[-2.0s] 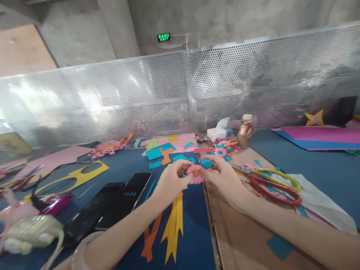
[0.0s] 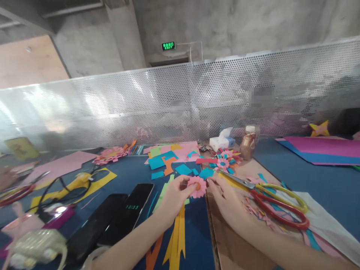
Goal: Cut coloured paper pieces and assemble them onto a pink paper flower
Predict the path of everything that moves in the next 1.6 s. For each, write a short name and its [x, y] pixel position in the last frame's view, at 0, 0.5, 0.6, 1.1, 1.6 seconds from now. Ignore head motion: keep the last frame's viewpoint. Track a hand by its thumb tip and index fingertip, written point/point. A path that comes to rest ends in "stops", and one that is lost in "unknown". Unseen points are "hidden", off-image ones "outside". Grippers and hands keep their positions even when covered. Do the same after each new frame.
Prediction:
right hand: [209, 181]/[205, 185] [210, 180]/[210, 188] [210, 179]/[210, 188] [201, 185]/[204, 188] [204, 185]/[204, 187]

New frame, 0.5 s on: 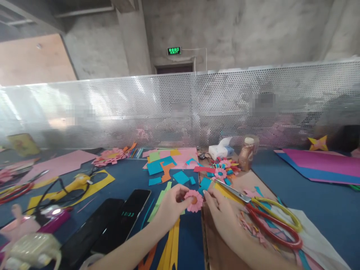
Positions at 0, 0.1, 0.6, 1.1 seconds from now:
right hand: [206, 192]/[205, 200] [206, 192]/[206, 200] [197, 197]/[200, 199] [200, 197]/[200, 199]

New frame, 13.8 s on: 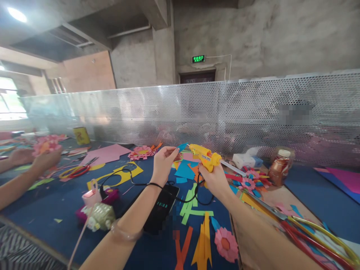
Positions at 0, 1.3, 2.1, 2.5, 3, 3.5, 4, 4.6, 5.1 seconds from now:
yellow hot glue gun: [206, 156] [207, 155] [207, 155] [209, 153] [207, 154] [207, 155] [209, 154] [200, 89] [159, 133]
blue paper leaf: [183, 147] [184, 147] [183, 147] [185, 149] [183, 148] [182, 148] [181, 148] [199, 179] [172, 148]
left hand: [180, 148]/[178, 149] [181, 149]/[178, 149] [180, 148]/[177, 149] [183, 150]/[180, 151] [180, 149]/[178, 150] [180, 150]/[177, 150] [179, 150]/[176, 150] [196, 178]/[194, 177] [170, 150]/[170, 153]
right hand: [199, 163]/[199, 167] [202, 165]/[203, 170] [201, 165]/[201, 168] [202, 163]/[202, 167] [200, 162]/[199, 165] [200, 163]/[200, 166] [202, 161]/[201, 167] [195, 92]/[192, 99] unknown

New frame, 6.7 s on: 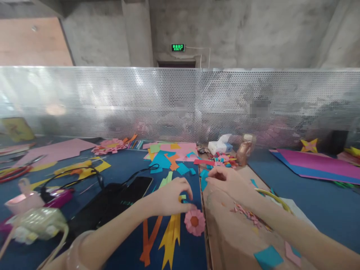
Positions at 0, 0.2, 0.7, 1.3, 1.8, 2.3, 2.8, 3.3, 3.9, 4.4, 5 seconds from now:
pink paper flower: [195, 222] [195, 222] [198, 214] [199, 211] [193, 200] [192, 198] [191, 198] [193, 197] stops
blue paper leaf: [204, 181] [210, 186] [214, 190] [214, 193] [215, 189] [213, 192] [212, 192] [210, 195] stops
left hand: [196, 206]/[190, 202] [194, 216]/[192, 211] [198, 206]/[198, 205] [196, 207]/[199, 180] [193, 192]/[193, 176] [192, 191]/[192, 168] [192, 191]/[194, 180] [191, 191]/[194, 177] [192, 192]/[195, 177] stops
right hand: [208, 179]/[208, 181] [215, 184]/[216, 188] [217, 189]/[219, 194] [216, 191]/[217, 194] [217, 189]/[220, 193] [215, 193]/[221, 200] [213, 195]/[223, 204] [212, 196]/[221, 207] [212, 198]/[222, 209] [212, 200]/[223, 209] [211, 201]/[221, 210]

